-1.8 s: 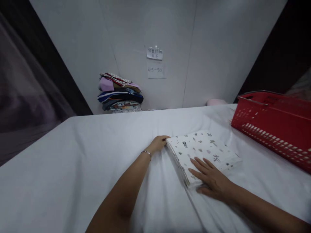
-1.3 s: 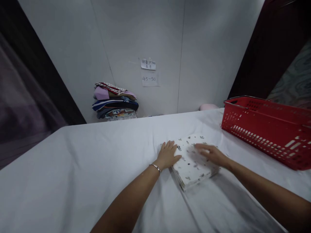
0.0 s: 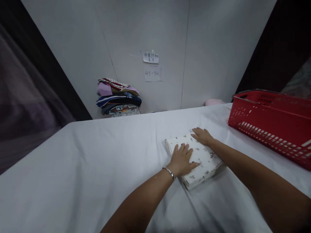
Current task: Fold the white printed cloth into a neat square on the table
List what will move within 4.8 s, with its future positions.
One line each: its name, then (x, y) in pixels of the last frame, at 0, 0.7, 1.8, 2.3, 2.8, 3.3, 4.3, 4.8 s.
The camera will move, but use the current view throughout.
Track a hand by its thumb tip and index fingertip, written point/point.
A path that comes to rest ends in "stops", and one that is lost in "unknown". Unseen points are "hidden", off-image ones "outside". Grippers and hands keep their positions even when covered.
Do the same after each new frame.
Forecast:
left hand: (200, 164)/(193, 150) (176, 141)/(173, 137) (184, 170)/(183, 172) (191, 177)/(192, 182) (190, 176)/(190, 178) (181, 167)/(181, 166) (165, 150)/(159, 145) (166, 152)/(166, 143)
right hand: (192, 135)/(191, 130) (216, 146)/(219, 145) (197, 180)/(196, 179) (201, 180)/(200, 183) (201, 184)/(201, 185) (201, 192)/(198, 183) stops

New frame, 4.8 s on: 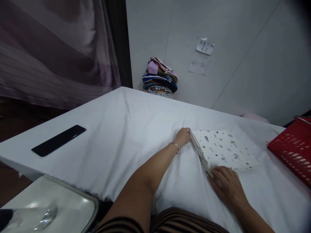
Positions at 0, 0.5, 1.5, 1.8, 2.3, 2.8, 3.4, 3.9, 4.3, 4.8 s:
white printed cloth: (222, 150) (221, 148) (212, 150) (213, 150) (217, 152) (217, 151) (214, 145) (211, 141) stops
right hand: (212, 178)/(211, 172) (212, 177)/(209, 173) (219, 138)/(219, 133) (218, 136)/(220, 131) (234, 143)/(237, 146) (236, 145)/(238, 151) (241, 149)/(236, 157) (250, 168)/(244, 160) (247, 166)/(245, 160) (247, 166)/(246, 156)

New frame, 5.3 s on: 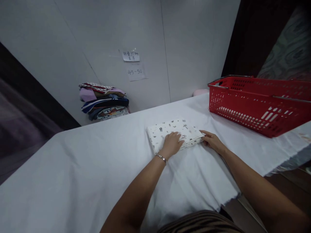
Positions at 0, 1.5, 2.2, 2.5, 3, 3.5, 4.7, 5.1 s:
white printed cloth: (173, 135) (172, 136) (173, 136) (172, 136) (173, 136) (173, 136) (175, 137) (178, 139)
left hand: (184, 142)/(182, 138) (165, 153)/(167, 151) (166, 153)/(167, 151) (165, 153)/(167, 151) (165, 154)/(166, 153) (164, 155)/(166, 153) (156, 153)/(154, 150) (166, 158)/(163, 155)
right hand: (202, 138)/(199, 132) (194, 140)/(190, 139) (196, 140)/(193, 140) (195, 142)/(192, 140) (196, 142)/(192, 141) (196, 144)/(192, 142) (193, 134)/(195, 129) (189, 130)/(188, 125)

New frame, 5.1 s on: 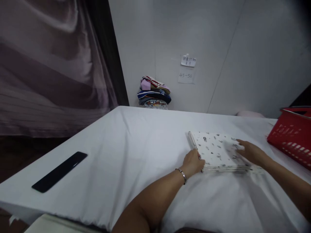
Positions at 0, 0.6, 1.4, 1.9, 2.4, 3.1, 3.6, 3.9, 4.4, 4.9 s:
white printed cloth: (220, 151) (222, 152) (224, 151) (215, 152) (214, 149) (201, 138) (204, 140) (204, 140) stops
left hand: (202, 162)/(200, 158) (204, 163)/(201, 158) (191, 134)/(189, 134) (192, 132)/(188, 133) (192, 128)/(187, 126) (217, 145)/(216, 141) (227, 162)/(228, 160) (226, 162)/(228, 162) (219, 155)/(221, 155) (219, 156)/(217, 159)
right hand: (235, 148)/(234, 142) (195, 144)/(192, 138) (194, 144)/(191, 137) (222, 137)/(221, 133) (227, 145)/(230, 148) (230, 156)/(226, 155) (232, 163)/(229, 156) (233, 166)/(228, 156) (237, 162)/(232, 160) (235, 162)/(231, 165)

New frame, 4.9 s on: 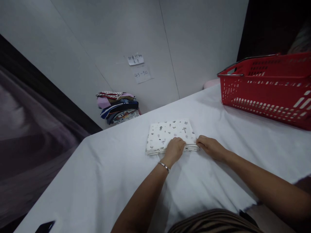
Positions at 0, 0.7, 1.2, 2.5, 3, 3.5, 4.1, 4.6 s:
left hand: (185, 144)/(186, 147) (186, 147)/(187, 147) (182, 147)/(183, 148) (171, 149)/(171, 150) (169, 151)/(169, 151) (167, 152)/(168, 151) (165, 152)/(165, 151) (161, 153)/(162, 151)
right hand: (198, 144)/(197, 147) (198, 146)/(197, 148) (197, 147)/(195, 147) (187, 147)/(189, 149) (186, 149)/(188, 150) (183, 150)/(184, 151) (179, 150)/(180, 150) (180, 150)/(181, 152)

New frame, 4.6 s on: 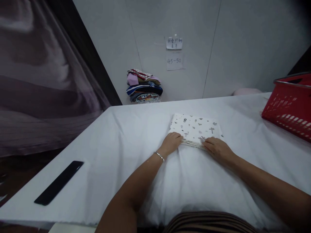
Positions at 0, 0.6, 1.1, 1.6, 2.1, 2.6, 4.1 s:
left hand: (182, 141)/(183, 140) (174, 140)/(178, 139) (173, 141)/(176, 140) (172, 141)/(175, 140) (169, 142)/(169, 133) (168, 142)/(168, 139) (168, 141)/(167, 137)

